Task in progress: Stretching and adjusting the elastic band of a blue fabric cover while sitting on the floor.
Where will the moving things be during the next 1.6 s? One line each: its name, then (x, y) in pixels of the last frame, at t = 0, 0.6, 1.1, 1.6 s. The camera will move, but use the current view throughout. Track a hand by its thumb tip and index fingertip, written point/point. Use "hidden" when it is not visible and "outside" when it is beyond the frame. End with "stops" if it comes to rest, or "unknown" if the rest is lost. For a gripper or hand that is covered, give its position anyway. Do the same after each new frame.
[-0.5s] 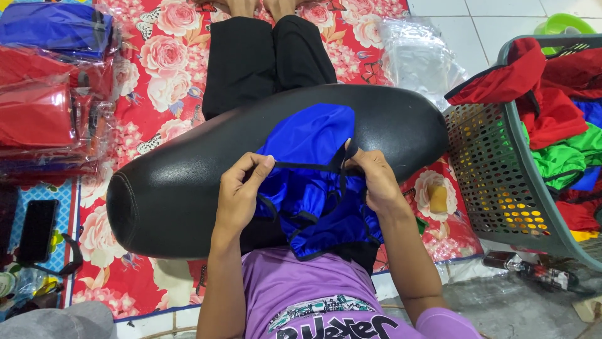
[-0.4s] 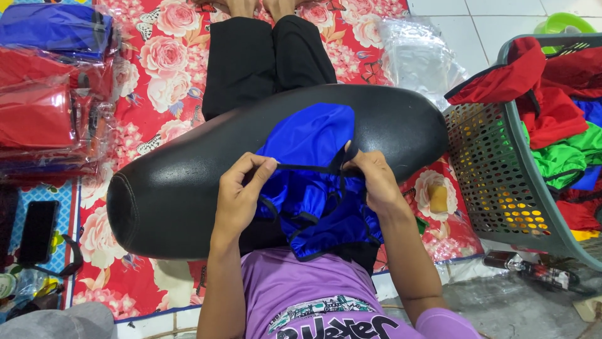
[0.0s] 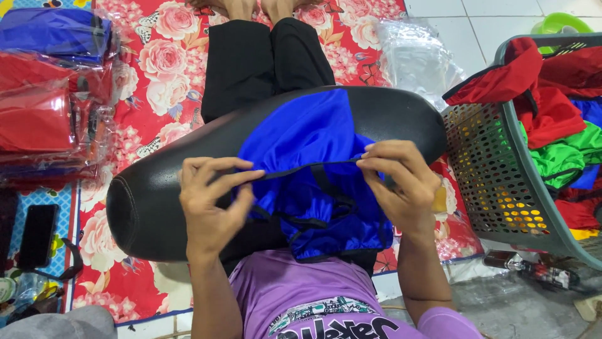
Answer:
left hand: (251, 181)/(260, 170) (297, 170)/(300, 180) (279, 165)/(278, 177) (204, 186)/(206, 176)
right hand: (356, 159)/(357, 164) (367, 160)/(367, 169) (385, 152)/(383, 161) (437, 141)/(443, 149)

